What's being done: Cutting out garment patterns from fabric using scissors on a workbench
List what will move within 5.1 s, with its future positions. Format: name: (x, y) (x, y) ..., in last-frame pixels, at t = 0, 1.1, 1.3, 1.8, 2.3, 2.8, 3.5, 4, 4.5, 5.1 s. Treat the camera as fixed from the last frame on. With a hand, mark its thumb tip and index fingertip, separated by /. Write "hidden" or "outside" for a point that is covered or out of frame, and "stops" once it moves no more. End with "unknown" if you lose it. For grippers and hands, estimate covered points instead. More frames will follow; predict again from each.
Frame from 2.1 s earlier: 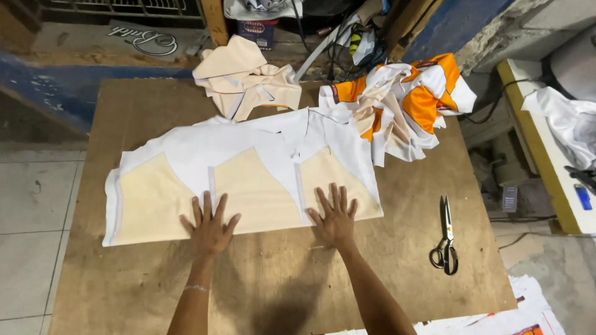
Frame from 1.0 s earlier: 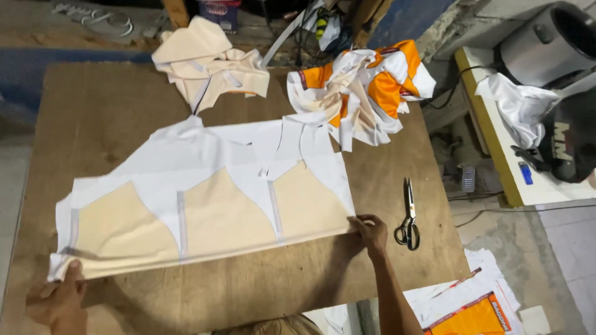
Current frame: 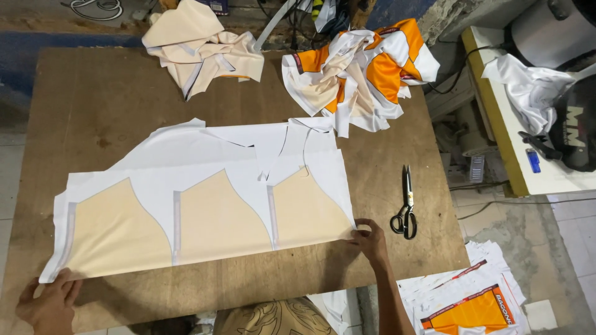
black-handled tailor scissors: (408, 206) (408, 206) (408, 206) (408, 204) (392, 233) (285, 308) (269, 284) (270, 280) (269, 279) (271, 265)
left hand: (42, 273)/(62, 273) (199, 194)/(183, 174) (204, 195)/(188, 172) (273, 165)/(265, 142) (258, 235)/(253, 218) (256, 241)/(249, 215) (255, 242)/(249, 216) (255, 242)/(248, 216) (255, 242)/(248, 216) (262, 249)/(241, 212)
right hand: (353, 232)/(355, 223) (336, 142)/(339, 144) (337, 142)/(341, 148) (395, 220)/(400, 213) (386, 251)/(400, 243) (284, 325)/(294, 327) (265, 301)/(276, 303) (267, 297)/(275, 300) (264, 299)/(275, 302) (263, 281)/(271, 283)

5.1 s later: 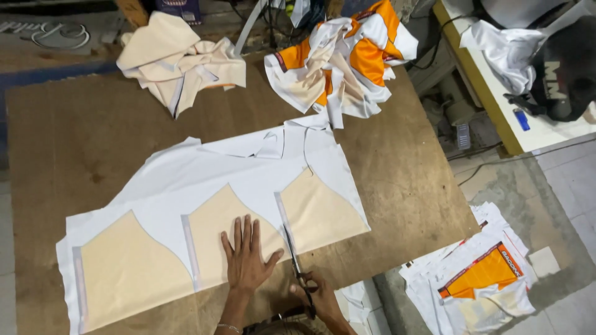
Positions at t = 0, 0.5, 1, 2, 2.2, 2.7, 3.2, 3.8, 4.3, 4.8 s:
black-handled tailor scissors: (296, 265) (293, 252) (288, 239) (365, 281) (383, 283) (385, 247) (385, 246) (392, 248) (386, 236) (380, 221)
left hand: (282, 251)/(255, 219) (283, 251)/(255, 218) (285, 251)/(254, 217) (299, 248)/(282, 213) (334, 240)/(322, 205) (341, 225)/(323, 195) (343, 227)/(323, 195) (343, 226)/(324, 194) (344, 225)/(325, 194) (343, 230)/(327, 211)
right hand: (291, 282)/(297, 282) (285, 271)/(290, 266) (284, 253)/(289, 255) (364, 303)/(362, 296) (376, 300)/(384, 291) (376, 271)/(385, 266) (378, 274)/(386, 267) (390, 276)/(401, 263) (386, 263)/(394, 255) (387, 243)/(385, 236)

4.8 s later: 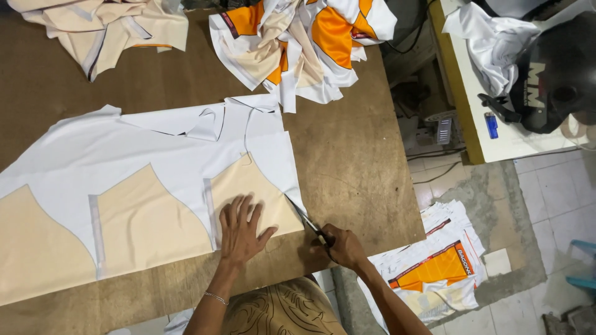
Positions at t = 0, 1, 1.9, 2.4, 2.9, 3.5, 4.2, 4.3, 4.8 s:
black-handled tailor scissors: (311, 225) (288, 200) (268, 183) (275, 183) (269, 171) (273, 142) (251, 149) (251, 151) (240, 172)
right hand: (318, 247)/(319, 239) (286, 225)/(299, 215) (259, 205)/(276, 201) (290, 193)/(289, 184) (269, 188)/(286, 183) (299, 147)/(289, 134) (281, 152)/(275, 139) (279, 154)/(273, 142) (262, 187)/(252, 170)

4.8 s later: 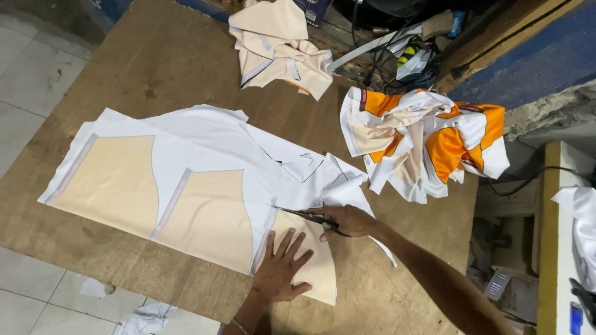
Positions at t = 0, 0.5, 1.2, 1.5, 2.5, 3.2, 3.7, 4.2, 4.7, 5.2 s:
white fabric sheet with beige printed panels: (200, 186) (200, 186) (219, 177) (229, 177) (240, 178) (235, 179) (233, 186) (236, 188) (235, 185) (234, 182)
black-handled tailor scissors: (311, 217) (311, 220) (294, 194) (319, 181) (362, 264) stops
beige cut-out sleeve piece: (300, 256) (300, 250) (285, 39) stops
left hand: (312, 286)/(312, 251) (314, 280)/(313, 252) (188, 196)/(183, 180) (179, 226)/(175, 200) (124, 179)/(115, 179) (115, 189)/(110, 189) (122, 189)/(119, 173) (203, 135)/(203, 127) stops
right hand: (321, 240)/(317, 219) (314, 246)/(323, 227) (290, 219)/(299, 209) (300, 198)/(317, 192) (294, 251)/(294, 253) (288, 258)/(301, 256) (290, 253)/(296, 249) (322, 184)/(327, 184) (338, 180)/(338, 182) (353, 167)/(352, 168)

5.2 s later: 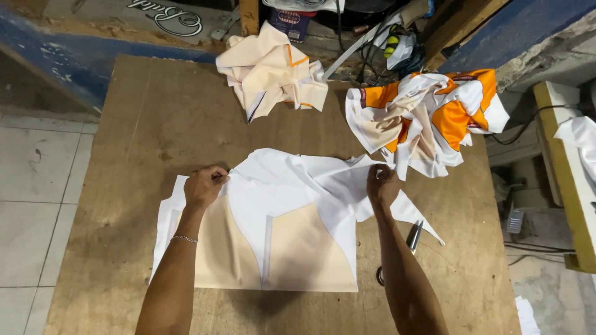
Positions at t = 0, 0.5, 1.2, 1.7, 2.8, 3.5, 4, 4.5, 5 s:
black-handled tailor scissors: (412, 242) (412, 242) (412, 242) (412, 242) (405, 263) (374, 319) outside (357, 324) (359, 324)
left hand: (226, 179)/(226, 176) (228, 178)/(223, 173) (228, 176)/(226, 175) (228, 175)/(224, 172) (262, 249)/(254, 222) (298, 257)/(298, 226) (328, 270)/(330, 231) stops
right hand: (375, 166)/(374, 168) (345, 170)/(362, 154) (324, 186)/(329, 184) (324, 184)/(330, 183) (389, 289)/(397, 272) outside outside outside outside

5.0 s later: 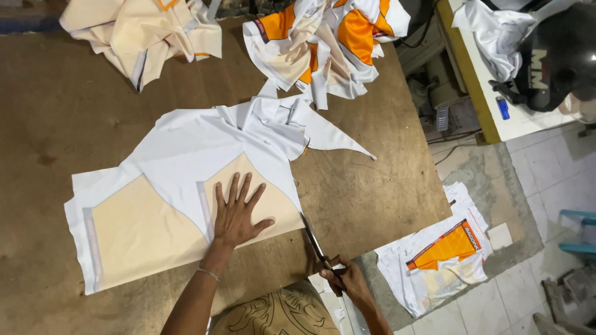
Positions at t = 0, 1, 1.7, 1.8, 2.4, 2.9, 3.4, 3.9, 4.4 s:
black-handled tailor scissors: (319, 253) (314, 232) (313, 221) (309, 216) (301, 200) (288, 199) (271, 189) (263, 185) (277, 273)
left hand: (275, 220)/(264, 182) (275, 220)/(263, 183) (275, 220)/(264, 183) (276, 221)/(264, 184) (277, 220)/(254, 178) (277, 220)/(253, 176) (277, 222)/(250, 176) (276, 220)/(249, 175) (220, 213)/(208, 187)
right hand: (320, 271)/(331, 271) (315, 253)/(319, 243) (315, 242)/(324, 233) (318, 230)/(320, 225) (318, 217)/(311, 210) (284, 221)/(294, 212) (266, 211)/(274, 203) (252, 198)/(267, 198) (283, 290)/(288, 290)

